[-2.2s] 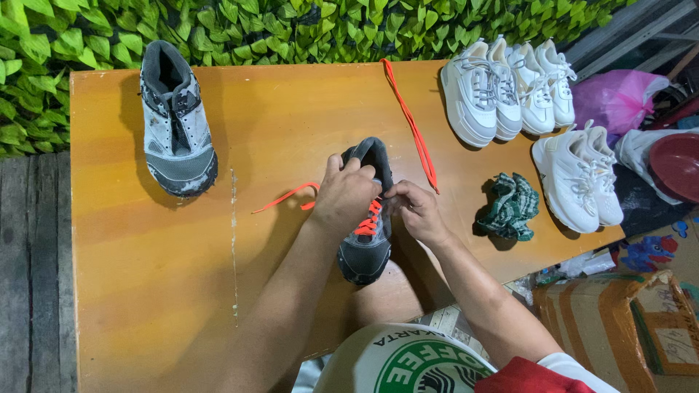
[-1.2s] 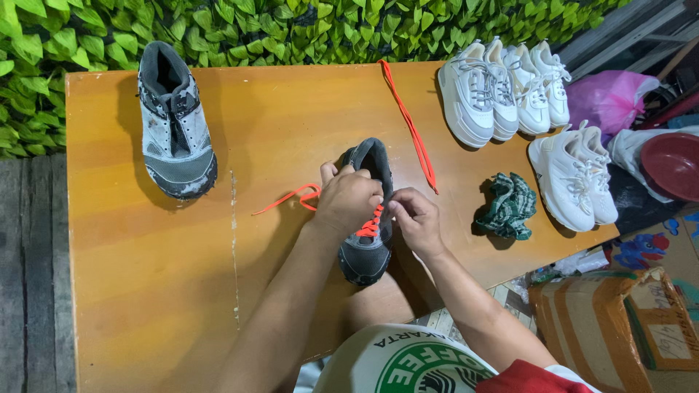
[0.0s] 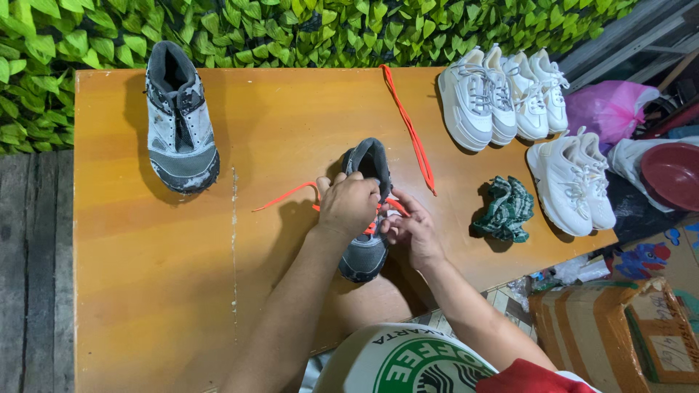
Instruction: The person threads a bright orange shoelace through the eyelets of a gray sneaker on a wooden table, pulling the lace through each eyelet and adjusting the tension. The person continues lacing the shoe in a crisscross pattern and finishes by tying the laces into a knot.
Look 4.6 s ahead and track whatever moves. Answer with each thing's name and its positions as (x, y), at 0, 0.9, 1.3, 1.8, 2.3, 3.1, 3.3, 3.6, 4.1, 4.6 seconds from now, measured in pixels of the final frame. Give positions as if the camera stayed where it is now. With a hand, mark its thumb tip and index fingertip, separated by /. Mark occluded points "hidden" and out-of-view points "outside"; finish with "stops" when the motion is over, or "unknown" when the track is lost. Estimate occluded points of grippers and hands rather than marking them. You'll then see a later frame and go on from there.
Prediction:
bright orange shoelace: (372, 216) (364, 212) (366, 211) (362, 206) (358, 205) (358, 202) (364, 207) (361, 207) (364, 209) (364, 203)
left hand: (376, 198)/(376, 201) (341, 226)/(329, 225) (360, 227)/(351, 211) (377, 244)/(353, 203) (375, 246)/(363, 208) (376, 240)/(369, 191) (379, 233)/(354, 181) (377, 238)/(346, 189) (382, 256)/(322, 206) (376, 251)/(346, 202)
right hand: (397, 217)/(391, 193) (409, 198)/(401, 202) (404, 199)/(398, 207) (399, 203)/(391, 209) (383, 208)/(391, 192) (384, 206)/(383, 207) (383, 204)/(383, 206) (377, 211)/(375, 199) (413, 195)/(410, 200) (445, 181)/(442, 186)

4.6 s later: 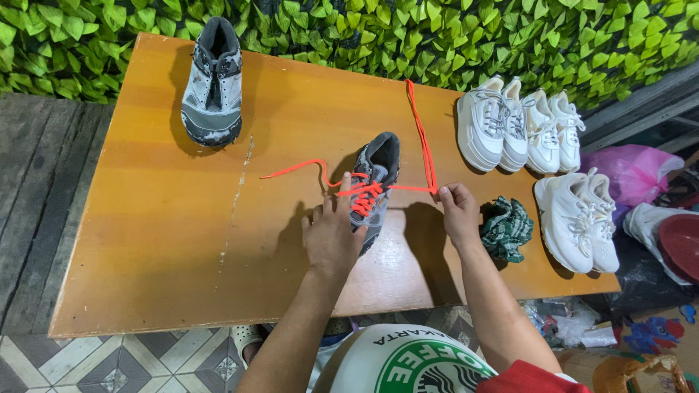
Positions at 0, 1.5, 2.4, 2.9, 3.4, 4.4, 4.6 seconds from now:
left hand: (364, 229)/(345, 175) (367, 232)/(365, 174) (366, 202)/(359, 182) (367, 185)/(360, 187) (366, 183)/(364, 179) (363, 172)/(362, 172) (364, 172)/(361, 171)
right hand: (443, 188)/(440, 193) (393, 193)/(391, 198) (415, 200)/(414, 205) (385, 197)/(385, 198) (387, 192)/(384, 195) (394, 195)/(394, 196) (393, 194)/(394, 196)

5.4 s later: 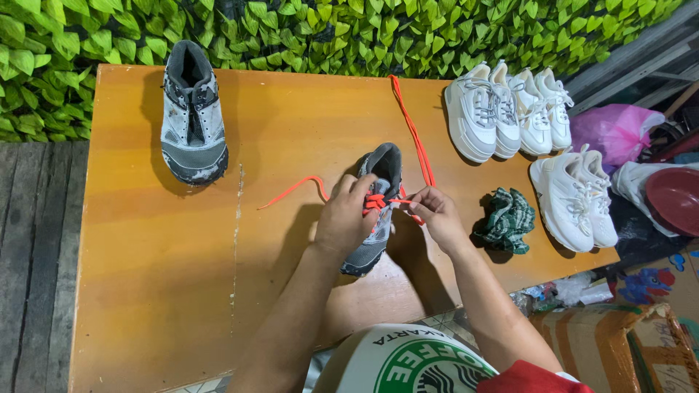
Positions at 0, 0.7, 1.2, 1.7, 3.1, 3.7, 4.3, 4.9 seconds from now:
bright orange shoelace: (375, 203) (379, 214) (380, 218) (381, 214) (351, 213) (365, 221) (377, 216) (378, 210)
left hand: (375, 209)/(375, 180) (364, 194)/(370, 190) (371, 176)/(363, 173) (360, 199)/(354, 204) (357, 222)/(359, 212) (310, 198)/(312, 222) (327, 217)/(329, 225) (390, 225)/(386, 230)
right hand: (411, 203)/(413, 204) (405, 192)/(400, 190) (405, 202)/(405, 197) (412, 207)/(413, 207) (376, 240)/(368, 244) (406, 221)/(403, 226) (418, 207)/(413, 203) (401, 228)/(402, 223)

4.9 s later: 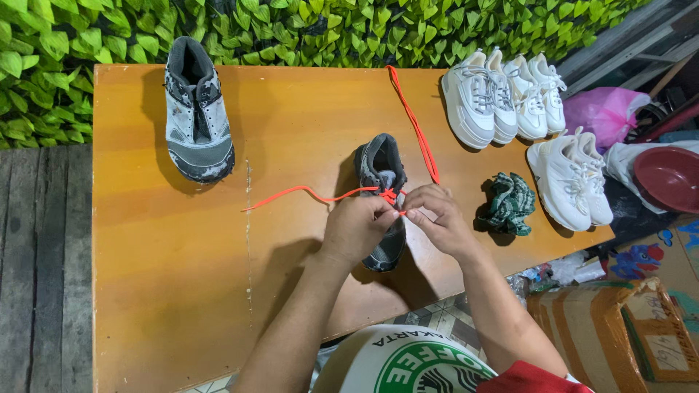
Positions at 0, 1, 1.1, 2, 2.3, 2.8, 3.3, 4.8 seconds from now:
left hand: (397, 213)/(392, 218) (371, 188)/(382, 178) (371, 189)/(380, 176) (368, 189)/(364, 188) (367, 188)/(363, 187) (355, 188)/(353, 188) (336, 185)/(334, 188) (326, 180)/(329, 185)
right hand: (407, 215)/(408, 210) (394, 191)/(390, 186) (394, 189)/(390, 184) (410, 223)/(404, 212) (410, 225)/(409, 194) (424, 213)/(445, 177) (423, 210)/(436, 172) (388, 224)/(397, 187)

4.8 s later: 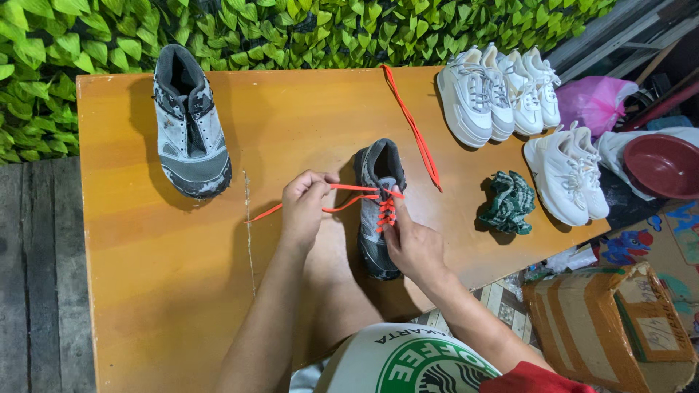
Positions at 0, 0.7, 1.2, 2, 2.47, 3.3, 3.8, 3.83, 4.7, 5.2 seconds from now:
bright orange shoelace: (381, 203) (379, 204) (379, 204) (383, 208) (388, 209) (386, 209) (385, 207) (386, 207) (373, 204) (366, 212)
left hand: (323, 186)/(328, 191) (366, 191)/(365, 171) (366, 193)/(365, 190) (374, 185)/(369, 201) (377, 191)/(374, 190) (367, 188)/(363, 190) (361, 191)/(359, 190) (359, 190)/(356, 189) (357, 225)/(354, 226) (333, 249)/(327, 248)
right hand: (388, 227)/(397, 190) (386, 233)/(394, 192) (383, 234)/(395, 190) (397, 189)/(394, 190) (404, 189)/(404, 185) (398, 191)/(396, 188) (406, 194)/(398, 186) (405, 194)/(398, 187) (368, 228)/(366, 222) (351, 240)/(346, 242)

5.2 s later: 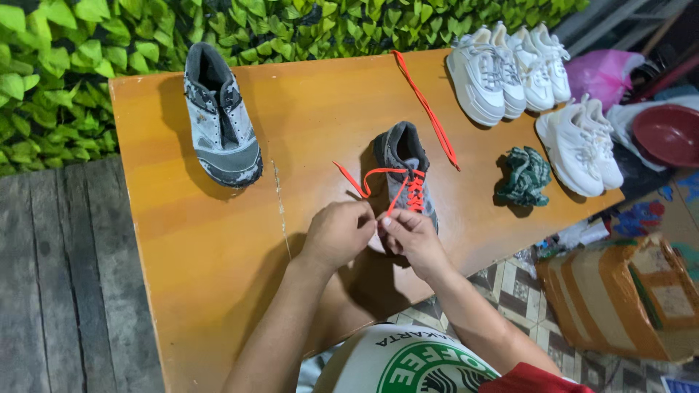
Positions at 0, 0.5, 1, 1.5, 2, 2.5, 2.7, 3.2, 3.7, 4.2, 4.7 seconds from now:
bright orange shoelace: (401, 191) (403, 190) (408, 200) (412, 189) (413, 188) (405, 184) (420, 187) (421, 200) (422, 201) (421, 203) (424, 194)
left hand: (373, 228)/(367, 228) (399, 237)/(409, 224) (386, 211)/(385, 207) (429, 203)/(431, 200) (443, 199)/(438, 200) (452, 187)/(450, 192) (443, 188)/(440, 192) (418, 165)/(417, 169) (419, 170)/(422, 175) (426, 173)/(427, 177) (433, 174)/(427, 176)
right hand: (386, 220)/(381, 223) (409, 235)/(405, 236) (475, 218)/(469, 225) (444, 208)/(439, 210) (442, 194)/(440, 198) (454, 189)/(451, 190) (446, 188)/(442, 189) (431, 183)/(425, 160) (429, 179)/(425, 169) (431, 180)/(432, 178) (451, 170)/(442, 176)

